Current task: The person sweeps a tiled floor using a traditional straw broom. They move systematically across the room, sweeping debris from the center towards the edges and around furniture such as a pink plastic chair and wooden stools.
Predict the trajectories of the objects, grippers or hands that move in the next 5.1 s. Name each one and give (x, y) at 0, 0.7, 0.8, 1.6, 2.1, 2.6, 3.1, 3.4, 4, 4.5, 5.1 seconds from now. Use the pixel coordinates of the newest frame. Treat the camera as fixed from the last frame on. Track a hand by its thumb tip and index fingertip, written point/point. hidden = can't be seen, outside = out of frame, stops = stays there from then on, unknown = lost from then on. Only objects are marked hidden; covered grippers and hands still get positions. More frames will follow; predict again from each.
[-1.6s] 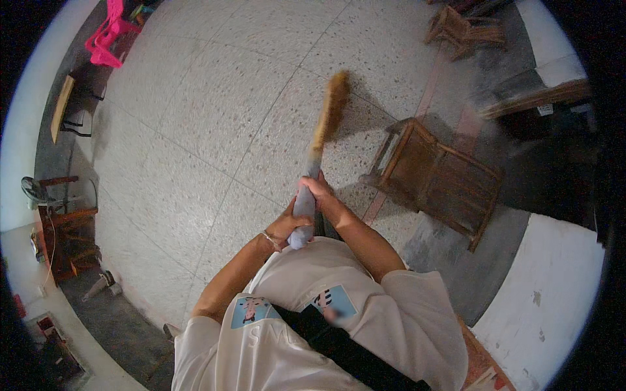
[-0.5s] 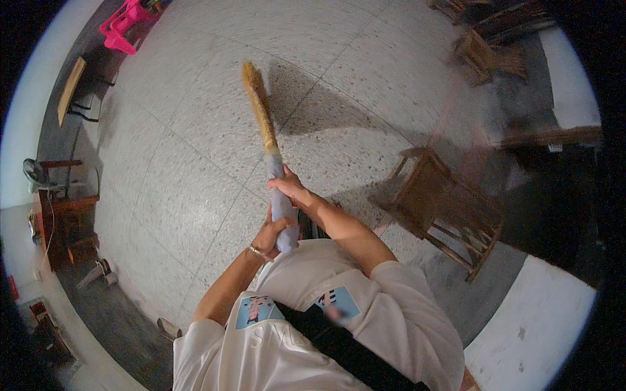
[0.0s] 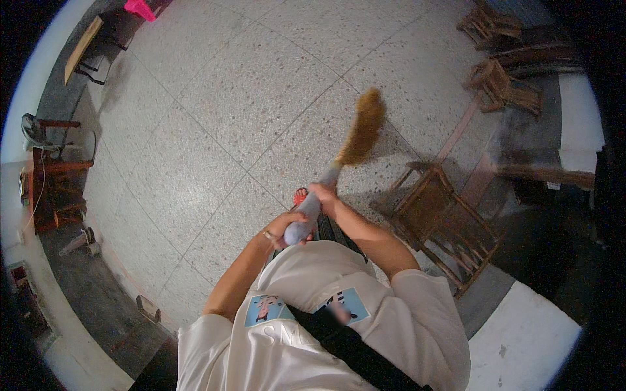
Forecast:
straw broom with gray wrapped handle: (337, 164) (298, 152) (300, 154) (368, 110) (456, 140) (392, 79) (417, 74) (439, 89) (324, 80) (397, 50) (476, 98)
left hand: (304, 218)/(312, 215) (269, 224)/(277, 210) (269, 224)/(278, 211) (338, 169)/(339, 150) (450, 140)/(447, 149) (400, 123)/(398, 131) (423, 112)/(417, 115) (430, 100)/(431, 109) (370, 116)/(370, 124) (412, 89)/(396, 86) (476, 79)/(473, 88)
right hand: (305, 189)/(306, 186) (275, 184)/(293, 173) (276, 185)/(295, 175) (339, 130)/(346, 128) (428, 145)/(424, 146) (375, 107)/(379, 102) (395, 102)/(394, 102) (415, 99)/(411, 103) (322, 117)/(320, 109) (379, 77)/(379, 78) (453, 103)/(450, 106)

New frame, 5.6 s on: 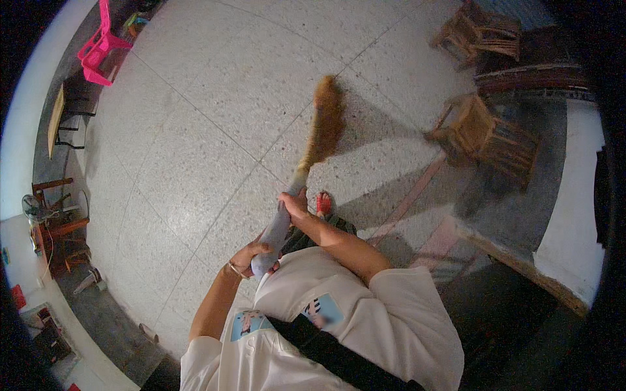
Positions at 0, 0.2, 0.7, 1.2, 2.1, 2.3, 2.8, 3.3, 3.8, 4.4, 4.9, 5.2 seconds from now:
straw broom with gray wrapped handle: (303, 169) (311, 158) (370, 155) (243, 176) (284, 176) (239, 195) (193, 212) (310, 139) (420, 112) (326, 82) (364, 72) (349, 82)
left hand: (270, 248)/(278, 238) (285, 243)/(289, 221) (343, 183)/(351, 189) (241, 251)/(254, 251) (256, 237)/(268, 236) (230, 272)/(241, 268) (209, 290)/(214, 273) (265, 230)/(279, 201) (400, 137)/(398, 146) (335, 141)/(339, 146) (355, 118)/(362, 127) (332, 116)/(342, 122)
right hand: (283, 193)/(295, 186) (293, 183)/(306, 171) (351, 162)/(354, 160) (239, 220)/(256, 195) (269, 202)/(277, 196) (235, 234)/(256, 209) (201, 249)/(219, 220) (282, 166)/(289, 163) (398, 122)/(400, 127) (310, 122)/(317, 114) (348, 101)/(356, 94) (332, 114)/(337, 113)

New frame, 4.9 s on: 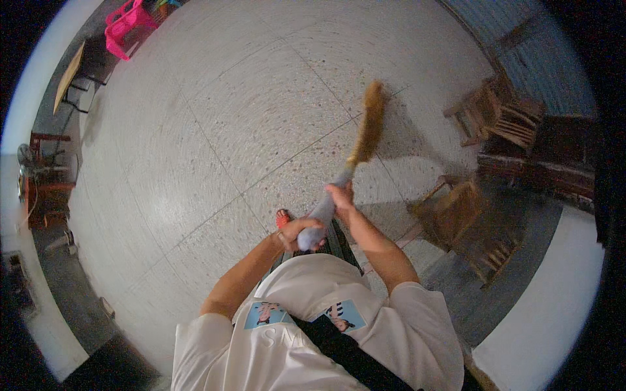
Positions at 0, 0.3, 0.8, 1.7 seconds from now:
straw broom with gray wrapped handle: (350, 165) (334, 169) (231, 174) (221, 203)
left hand: (319, 222)/(326, 227) (300, 213)/(310, 217) (240, 245)/(250, 242) (219, 274)/(229, 265)
right hand: (328, 186)/(339, 178) (311, 190)/(318, 186) (230, 207)/(245, 187) (220, 238)/(239, 215)

